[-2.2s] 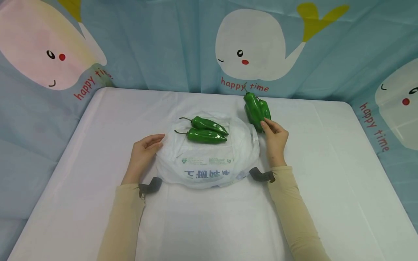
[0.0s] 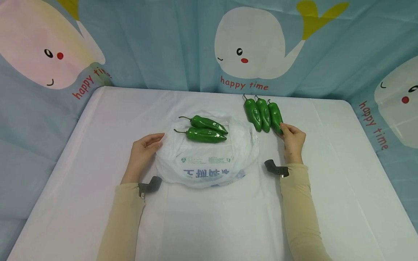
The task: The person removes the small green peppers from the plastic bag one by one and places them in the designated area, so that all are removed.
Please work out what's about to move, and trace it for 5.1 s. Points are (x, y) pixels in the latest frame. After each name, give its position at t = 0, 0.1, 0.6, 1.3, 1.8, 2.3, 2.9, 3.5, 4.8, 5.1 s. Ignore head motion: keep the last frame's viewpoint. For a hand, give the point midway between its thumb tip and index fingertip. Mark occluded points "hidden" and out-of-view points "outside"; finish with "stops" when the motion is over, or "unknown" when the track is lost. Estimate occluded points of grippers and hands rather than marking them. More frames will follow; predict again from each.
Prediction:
right hand: (278, 123) (278, 123) (280, 123) (281, 126) (279, 128) (277, 126) (276, 126) (279, 125) (264, 120) (255, 120)

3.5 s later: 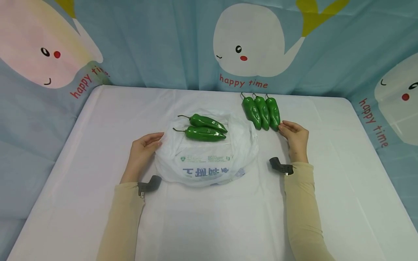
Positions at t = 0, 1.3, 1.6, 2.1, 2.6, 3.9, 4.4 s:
right hand: (278, 123) (264, 118) (255, 118) (239, 123) (227, 129) (217, 139) (214, 139)

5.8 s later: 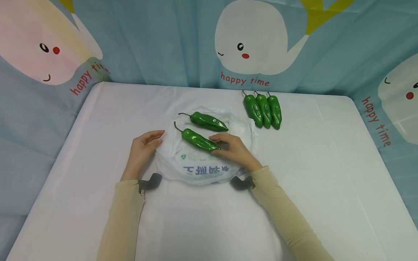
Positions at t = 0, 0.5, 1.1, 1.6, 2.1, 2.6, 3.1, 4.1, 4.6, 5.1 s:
small green pepper: (200, 141) (200, 141) (200, 140) (201, 142) (201, 143) (201, 142) (201, 139) (206, 130) (212, 125) (216, 122)
right hand: (206, 147) (204, 148) (204, 149) (205, 148) (204, 150) (205, 148) (209, 144) (215, 136) (219, 131) (224, 128)

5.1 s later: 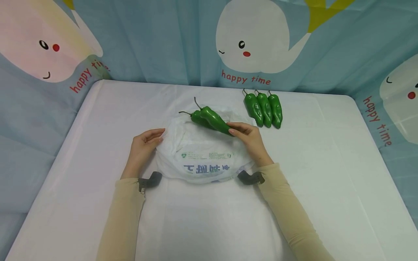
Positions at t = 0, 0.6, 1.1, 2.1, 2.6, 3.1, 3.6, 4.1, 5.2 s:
small green pepper: (216, 120) (221, 116) (224, 115) (231, 110) (239, 107) (252, 101) (261, 99) (273, 98) (289, 108)
right hand: (224, 127) (230, 124) (233, 122) (238, 118) (246, 115) (258, 111) (267, 108) (278, 107) (292, 114)

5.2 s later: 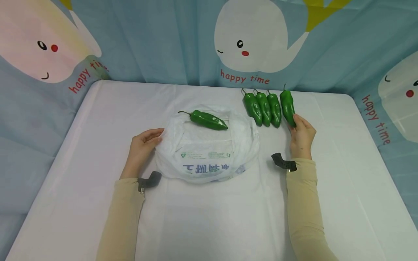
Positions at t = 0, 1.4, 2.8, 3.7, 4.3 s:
right hand: (291, 113) (291, 119) (287, 117) (285, 118) (284, 118)

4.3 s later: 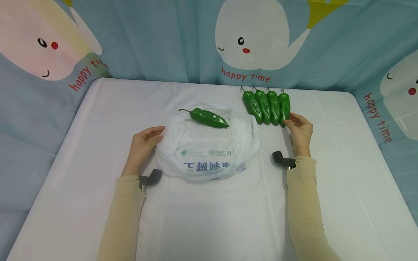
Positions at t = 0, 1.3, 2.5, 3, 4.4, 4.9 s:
right hand: (285, 116) (286, 116) (278, 108) (254, 109) (214, 116) (210, 121)

